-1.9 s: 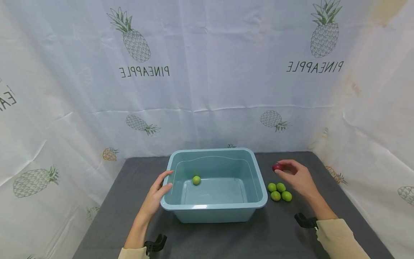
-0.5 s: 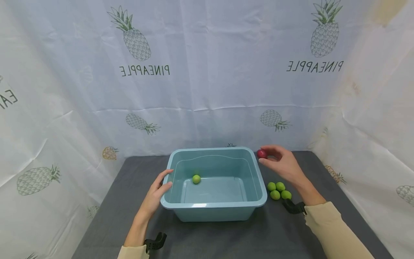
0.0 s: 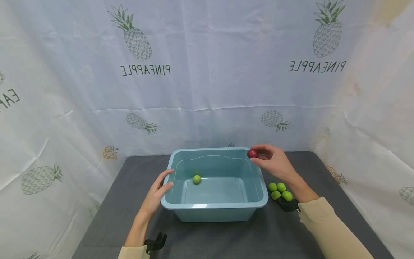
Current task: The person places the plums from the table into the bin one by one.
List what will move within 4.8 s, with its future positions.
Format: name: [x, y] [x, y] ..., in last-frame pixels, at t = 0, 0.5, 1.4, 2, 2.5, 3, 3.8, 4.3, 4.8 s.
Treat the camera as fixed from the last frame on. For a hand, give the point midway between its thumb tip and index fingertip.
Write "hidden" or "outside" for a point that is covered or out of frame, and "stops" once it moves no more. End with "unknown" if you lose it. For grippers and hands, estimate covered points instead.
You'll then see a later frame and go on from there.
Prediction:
red plum: [252, 154] [246, 151] [228, 144] [216, 144] [205, 148] [201, 154] [198, 163] [193, 199] [193, 199]
right hand: [253, 155] [244, 152] [222, 144] [210, 146] [200, 152] [196, 159] [195, 168] [195, 168] [195, 158]

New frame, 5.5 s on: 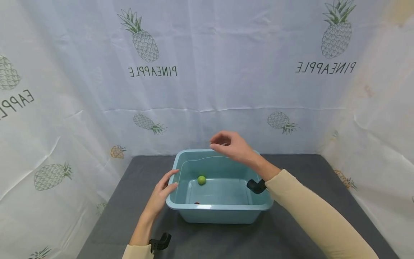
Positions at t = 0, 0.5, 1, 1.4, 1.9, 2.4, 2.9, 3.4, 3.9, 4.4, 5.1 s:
right hand: [211, 146] [230, 145] [245, 155] [257, 160] [268, 167] [279, 176] [286, 181] [291, 185] [296, 189] [297, 193] [295, 197]

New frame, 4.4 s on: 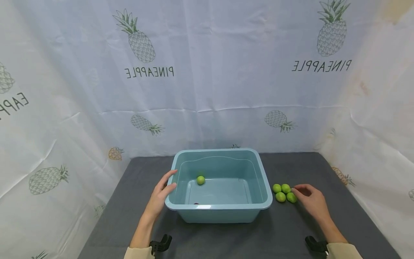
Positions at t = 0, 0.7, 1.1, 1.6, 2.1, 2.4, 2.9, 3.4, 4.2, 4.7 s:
green plum: [292, 197] [291, 197] [291, 196] [292, 194] [290, 191] [290, 188] [287, 184] [282, 182] [274, 180] [265, 175]
right hand: [296, 191] [294, 195] [293, 197] [294, 194] [292, 191] [292, 188] [288, 185] [283, 184] [277, 181] [268, 178]

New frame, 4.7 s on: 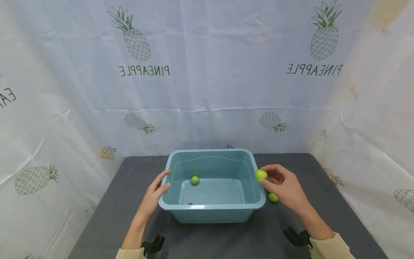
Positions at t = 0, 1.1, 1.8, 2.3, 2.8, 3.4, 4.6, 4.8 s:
green plum: [261, 175] [238, 152] [223, 140] [215, 140] [206, 148] [197, 156] [193, 168] [188, 194]
right hand: [263, 178] [239, 154] [223, 142] [214, 142] [205, 149] [195, 158] [191, 170] [192, 168]

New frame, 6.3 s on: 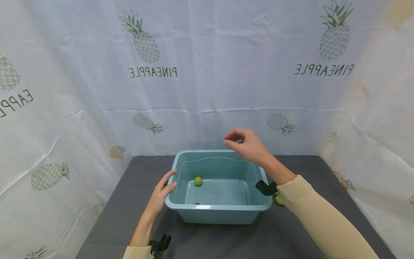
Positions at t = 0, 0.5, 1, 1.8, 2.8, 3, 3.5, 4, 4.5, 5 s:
right hand: [225, 142] [240, 146] [259, 152] [282, 161] [291, 175] [291, 178] [291, 183] [290, 188] [291, 186] [289, 185]

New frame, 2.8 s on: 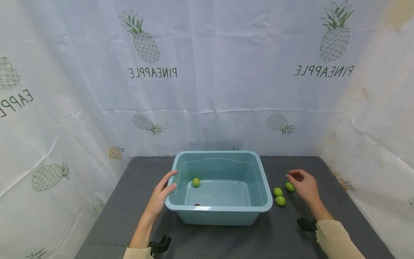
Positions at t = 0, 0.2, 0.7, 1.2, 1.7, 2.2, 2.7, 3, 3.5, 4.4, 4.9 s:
green plum: [290, 186] [290, 186] [290, 187] [291, 188] [292, 186] [289, 185] [287, 182] [285, 181] [280, 178] [277, 170] [274, 165]
right hand: [291, 176] [291, 179] [292, 184] [291, 189] [291, 187] [289, 186] [288, 184] [285, 182] [281, 179] [277, 171] [275, 166]

